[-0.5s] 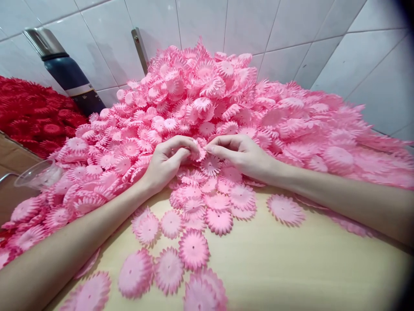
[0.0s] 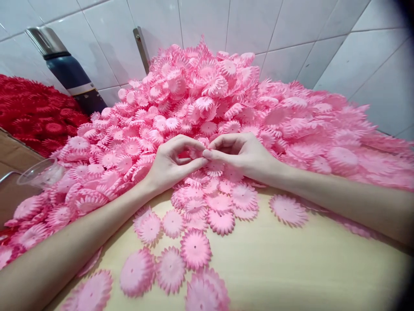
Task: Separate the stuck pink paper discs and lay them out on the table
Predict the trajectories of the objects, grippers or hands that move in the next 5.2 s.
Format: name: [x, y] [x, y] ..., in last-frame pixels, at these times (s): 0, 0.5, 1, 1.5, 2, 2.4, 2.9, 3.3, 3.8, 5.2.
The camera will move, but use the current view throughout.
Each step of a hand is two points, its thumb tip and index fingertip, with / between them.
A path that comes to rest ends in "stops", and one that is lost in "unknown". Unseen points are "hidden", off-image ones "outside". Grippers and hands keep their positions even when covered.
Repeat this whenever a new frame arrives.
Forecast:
left hand: [207, 162]/[205, 153] [202, 155]/[201, 152] [207, 157]/[203, 152] [202, 148]/[196, 143] [207, 159]/[199, 144] [201, 147]/[194, 141] [196, 142]/[194, 137] [206, 152]/[207, 138] [203, 149]/[209, 142] [204, 154]/[199, 151]
right hand: [204, 160]/[206, 156] [208, 162]/[218, 148] [208, 156]/[218, 150] [212, 152]/[219, 144] [203, 164]/[209, 160] [206, 149]/[211, 157] [212, 159]/[234, 157] [203, 162]/[216, 165] [202, 163]/[207, 162] [212, 151]/[219, 164]

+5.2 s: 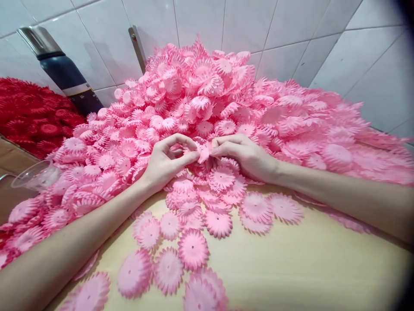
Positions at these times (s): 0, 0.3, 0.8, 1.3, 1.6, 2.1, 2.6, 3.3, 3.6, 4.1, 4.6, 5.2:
stack of pink paper discs: [202, 151] [202, 151] [196, 148] [201, 154] [203, 152] [198, 146] [195, 147] [202, 150] [202, 150] [200, 149] [199, 148] [202, 151]
left hand: [201, 153]/[196, 150] [203, 154]/[197, 150] [193, 143]/[189, 140] [204, 156]/[203, 154] [203, 152]/[201, 154] [198, 147]/[193, 144] [202, 156]/[198, 132] [206, 165]/[203, 146] [204, 157]/[199, 145] [200, 149]/[188, 145] [196, 149]/[183, 147] [203, 156]/[194, 150]
right hand: [209, 151]/[216, 163] [200, 158]/[219, 162] [202, 150]/[219, 164] [203, 154]/[209, 163] [201, 158]/[219, 161] [202, 155]/[229, 159] [202, 156]/[203, 157] [201, 156]/[202, 160] [202, 157]/[201, 158] [202, 153]/[204, 159] [206, 146]/[209, 155] [204, 152]/[208, 161]

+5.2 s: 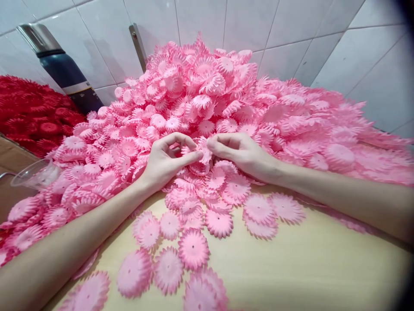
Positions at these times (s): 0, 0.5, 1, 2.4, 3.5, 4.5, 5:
stack of pink paper discs: [202, 150] [185, 144] [200, 149] [200, 150] stops
left hand: [204, 155]/[195, 150] [191, 141]/[185, 139] [198, 147]/[200, 141] [200, 153]/[194, 146] [203, 152]/[196, 147] [200, 154]/[196, 149] [201, 157]/[197, 150]
right hand: [205, 151]/[209, 161] [205, 149]/[221, 161] [201, 159]/[207, 162] [205, 152]/[206, 160] [204, 155]/[206, 162] [201, 160]/[206, 162] [201, 160]/[205, 160]

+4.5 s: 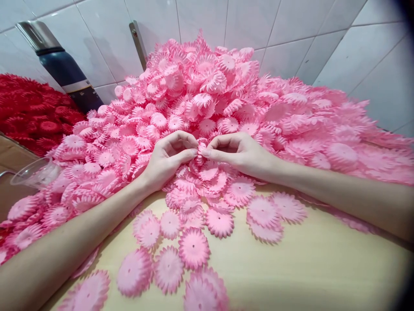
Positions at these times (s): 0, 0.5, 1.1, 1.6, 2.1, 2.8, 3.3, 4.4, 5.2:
pink serrated paper disc: [241, 190] [241, 190] [248, 190] stops
left hand: [201, 153]/[197, 148] [202, 156]/[198, 149] [193, 149]/[188, 142] [203, 152]/[196, 147] [205, 154]/[199, 148] [205, 154]/[201, 150] [198, 154]/[203, 153] [207, 155]/[205, 152] [207, 155]/[195, 150]
right hand: [201, 159]/[206, 161] [201, 160]/[205, 159] [213, 151]/[208, 154] [201, 161]/[209, 161] [204, 159]/[204, 162] [205, 163]/[200, 160] [204, 159]/[202, 160] [203, 161]/[205, 162] [207, 155]/[214, 162]

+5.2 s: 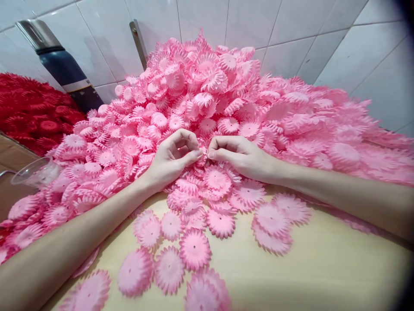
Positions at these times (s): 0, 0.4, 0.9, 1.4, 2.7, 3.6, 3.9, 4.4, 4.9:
left hand: [208, 155]/[196, 149] [202, 150]/[192, 144] [207, 154]/[203, 151] [204, 151]/[199, 146] [202, 149]/[197, 145] [204, 150]/[203, 145] [206, 154]/[203, 145] [208, 161]/[205, 146] [204, 152]/[201, 148]
right hand: [208, 154]/[215, 162] [217, 147]/[224, 156] [204, 167]/[213, 164] [210, 161]/[224, 152] [209, 165]/[213, 162] [204, 165]/[205, 167] [206, 163]/[204, 166] [206, 165]/[205, 166] [207, 156]/[211, 159]

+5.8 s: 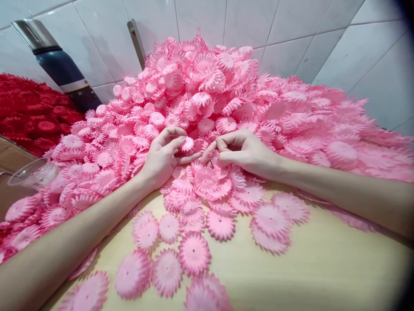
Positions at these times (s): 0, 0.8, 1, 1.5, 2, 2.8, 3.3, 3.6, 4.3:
stack of pink paper discs: [187, 144] [200, 152] [199, 154] [201, 156] [202, 154] [202, 153] [203, 155] [204, 157] [202, 155]
left hand: [192, 141]/[185, 137] [200, 147]/[194, 142] [201, 149]/[196, 145] [202, 152]/[199, 146] [203, 153]/[200, 147] [202, 153]/[199, 146] [206, 156]/[198, 147] [207, 158]/[196, 151] [203, 155]/[197, 149]
right hand: [215, 160]/[236, 160] [201, 161]/[208, 163] [201, 161]/[204, 162] [204, 164]/[202, 164] [202, 165]/[207, 165] [204, 158]/[207, 162] [206, 155]/[210, 164] [207, 157]/[214, 165] [205, 156]/[207, 161]

